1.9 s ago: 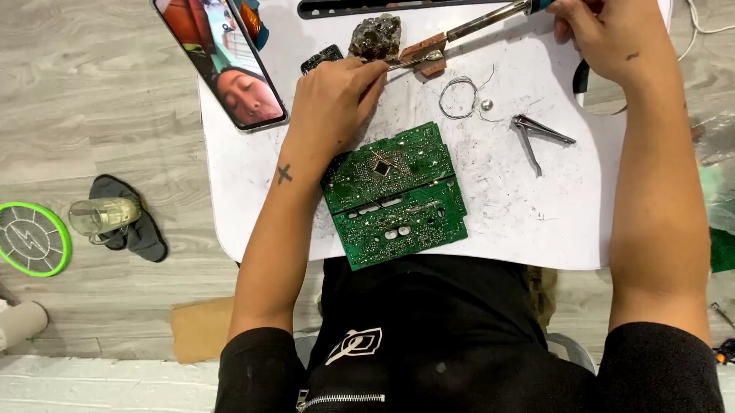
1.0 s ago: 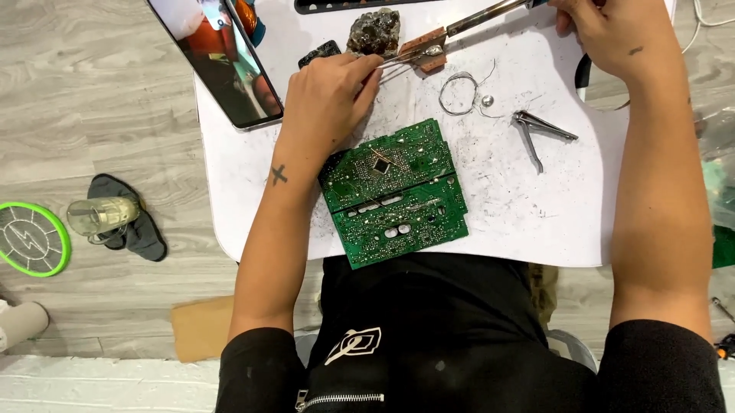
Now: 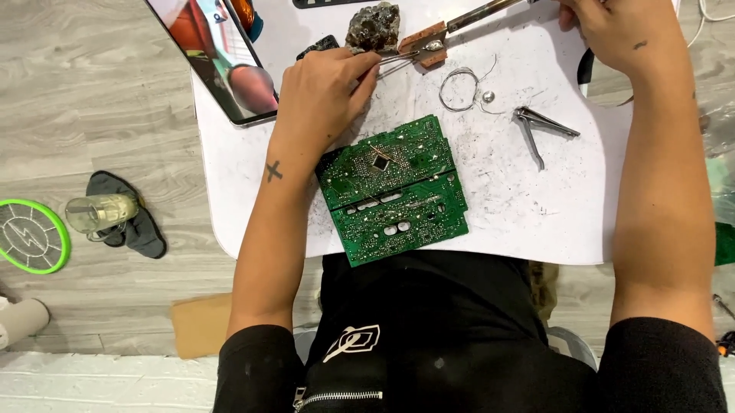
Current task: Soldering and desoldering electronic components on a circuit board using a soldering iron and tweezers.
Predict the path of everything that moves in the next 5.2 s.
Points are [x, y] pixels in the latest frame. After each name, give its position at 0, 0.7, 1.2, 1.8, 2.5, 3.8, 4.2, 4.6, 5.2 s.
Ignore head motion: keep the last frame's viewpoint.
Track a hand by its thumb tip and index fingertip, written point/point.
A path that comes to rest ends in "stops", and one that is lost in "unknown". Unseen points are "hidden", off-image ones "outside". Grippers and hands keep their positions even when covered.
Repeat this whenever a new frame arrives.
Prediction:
teal soldering iron: [496, 7] [511, 25] [520, 36] [556, 202] [542, 222] [542, 218] stops
metal tweezers: [393, 62] [410, 73] [397, 192] [391, 227] [392, 225] [389, 223] [390, 225] [383, 223] [392, 228]
left hand: [370, 71]/[374, 56] [387, 80]/[393, 65] [376, 194]/[382, 186] [372, 231]/[379, 222] [375, 229]/[382, 223] [370, 227]/[377, 219] [371, 227]/[378, 221] [366, 224]/[370, 222] [375, 231]/[381, 223]
right hand: outside/[566, 15] outside/[574, 11] [684, 15]/[644, 30] [556, 215]/[576, 190] [537, 233]/[554, 214] [542, 228]/[560, 210] [542, 227]/[560, 209] [542, 230]/[555, 210] [546, 226]/[561, 205]

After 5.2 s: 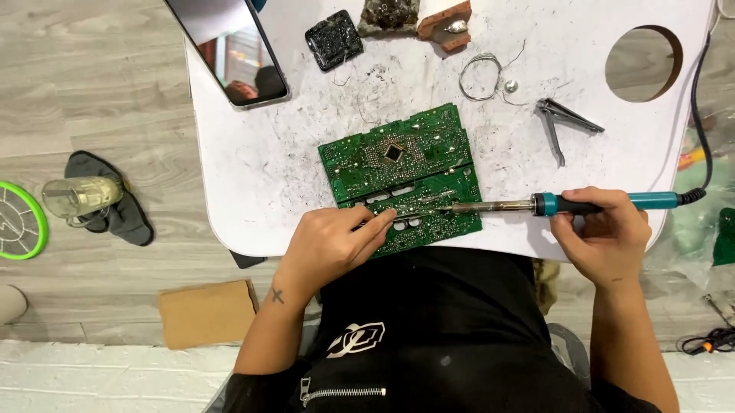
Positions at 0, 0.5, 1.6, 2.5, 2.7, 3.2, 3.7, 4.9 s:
metal tweezers: [400, 217] [401, 215] [389, 203] [408, 217] stops
green circuit board: [400, 181] [400, 181] [406, 171] stops
left hand: [381, 220]/[388, 212] [381, 221]/[389, 212] [373, 205]/[375, 198] [389, 224]/[401, 209] [390, 225]/[401, 212] stops

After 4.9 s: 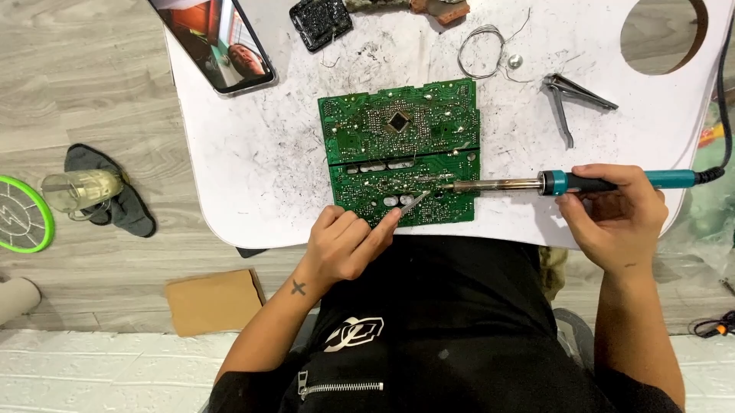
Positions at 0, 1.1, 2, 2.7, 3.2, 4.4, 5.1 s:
right hand: [562, 196]/[585, 170] [562, 196]/[585, 170] [554, 201]/[571, 179] [555, 196]/[571, 176] [555, 198]/[573, 175] [556, 197]/[574, 174] [558, 197]/[570, 169]

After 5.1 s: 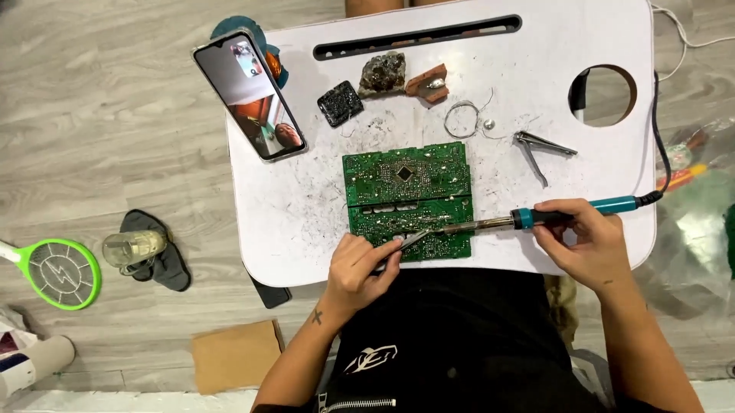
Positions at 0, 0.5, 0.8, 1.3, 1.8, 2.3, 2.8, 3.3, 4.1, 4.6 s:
metal tweezers: [405, 243] [406, 241] [400, 245] [396, 251] [394, 250] [389, 253] [388, 250] [389, 249] [393, 246] [387, 242]
left hand: [398, 251]/[400, 242] [397, 247]/[399, 239] [394, 248]/[395, 241] [392, 249]/[389, 252] [390, 252]/[383, 257] [390, 251]/[384, 254] [390, 255]/[382, 253] [391, 251]/[383, 254] [391, 246]/[385, 251] [385, 246]/[378, 246]
right hand: [537, 230]/[543, 207] [535, 231]/[541, 206] [536, 230]/[545, 206] [532, 232]/[541, 207] [531, 232]/[538, 207] [527, 229]/[529, 209] [527, 231]/[530, 207] [524, 228]/[526, 201] [531, 220]/[532, 196] [535, 224]/[549, 199]

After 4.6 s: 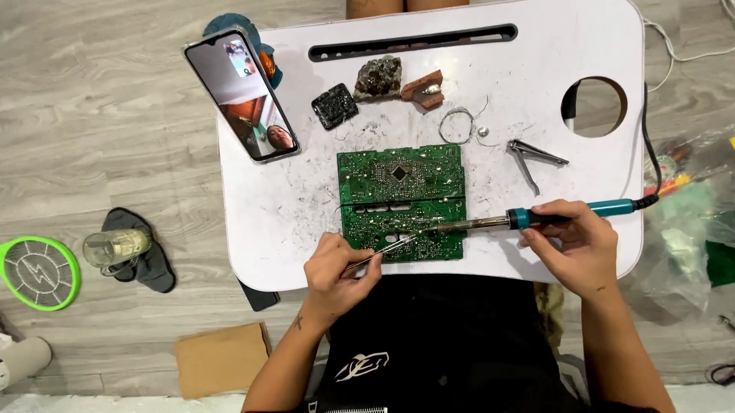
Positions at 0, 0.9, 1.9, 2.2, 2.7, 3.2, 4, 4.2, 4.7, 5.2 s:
teal soldering iron: [528, 218] [521, 218] [525, 220] [523, 219] [533, 212] [543, 200] [531, 199] [530, 198] [534, 191] [539, 194]
metal tweezers: [380, 252] [387, 248] [386, 247] [386, 247] [359, 237] [304, 196] [307, 206] stops
smartphone in clear case: [241, 95] [241, 95] [241, 95] [241, 95] [241, 95] [241, 95] [229, 96] [211, 118] [172, 203] [217, 199]
left hand: [378, 257]/[371, 257] [384, 248]/[379, 251] [383, 244]/[381, 249] [384, 245]/[379, 249] [367, 234]/[361, 232] [300, 206]/[296, 204] [280, 135]/[196, 83] [254, 155]/[171, 106] [210, 220]/[142, 208] [233, 220]/[193, 199]
right hand: [525, 236]/[539, 211] [517, 233]/[529, 212] [517, 233]/[530, 218] [516, 232]/[529, 215] [531, 224]/[540, 206] [551, 213]/[556, 196] [531, 212]/[538, 192] [531, 211]/[535, 190] [536, 200]/[545, 180] [541, 204]/[549, 185]

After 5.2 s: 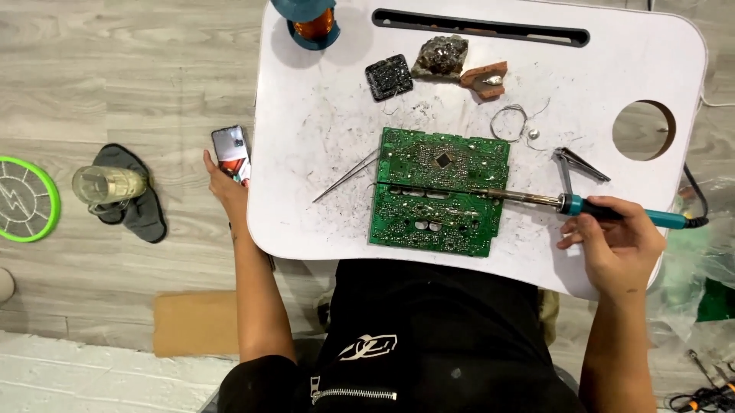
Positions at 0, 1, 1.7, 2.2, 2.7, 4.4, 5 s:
teal soldering iron: [581, 206] [606, 108] [603, 93] [582, 109] [585, 105] hidden hidden
metal tweezers: [347, 177] [349, 180] [321, 174] stops
left hand: [243, 182]/[207, 151] [339, 181]/[334, 165] [422, 153]/[424, 130] [437, 135]/[426, 137] [389, 134]/[376, 134] [233, 190]/[199, 173] [213, 190]/[197, 174]
right hand: [581, 217]/[594, 199] [602, 113]/[621, 92] [616, 85]/[625, 77] [588, 100]/[595, 94] [594, 97]/[600, 92] unknown

